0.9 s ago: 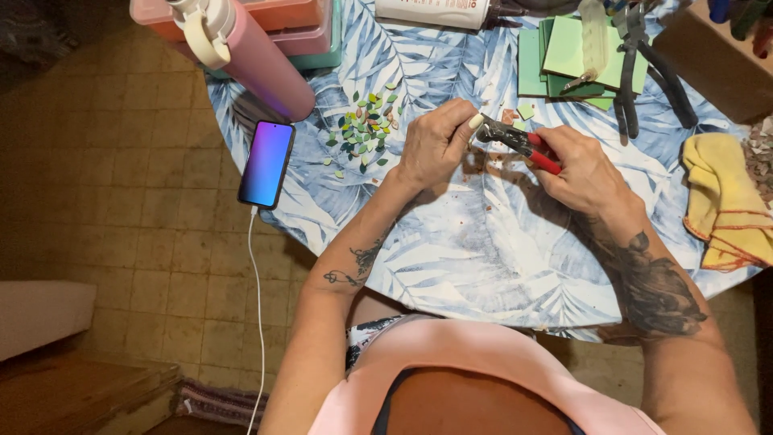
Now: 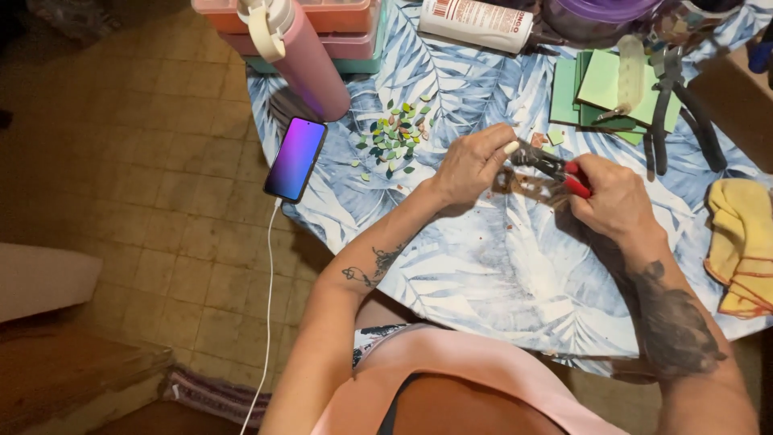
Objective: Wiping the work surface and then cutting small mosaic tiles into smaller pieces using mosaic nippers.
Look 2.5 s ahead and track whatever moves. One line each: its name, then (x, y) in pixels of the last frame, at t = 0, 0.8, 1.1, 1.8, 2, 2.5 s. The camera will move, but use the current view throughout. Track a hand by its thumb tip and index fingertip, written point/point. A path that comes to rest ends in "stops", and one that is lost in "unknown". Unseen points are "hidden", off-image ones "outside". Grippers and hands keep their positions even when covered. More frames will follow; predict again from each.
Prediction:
right hand: (578, 186)/(579, 181) (568, 197)/(568, 168) (574, 195)/(576, 165) (556, 197)/(562, 165) (558, 192)/(561, 166) (557, 190)/(560, 164)

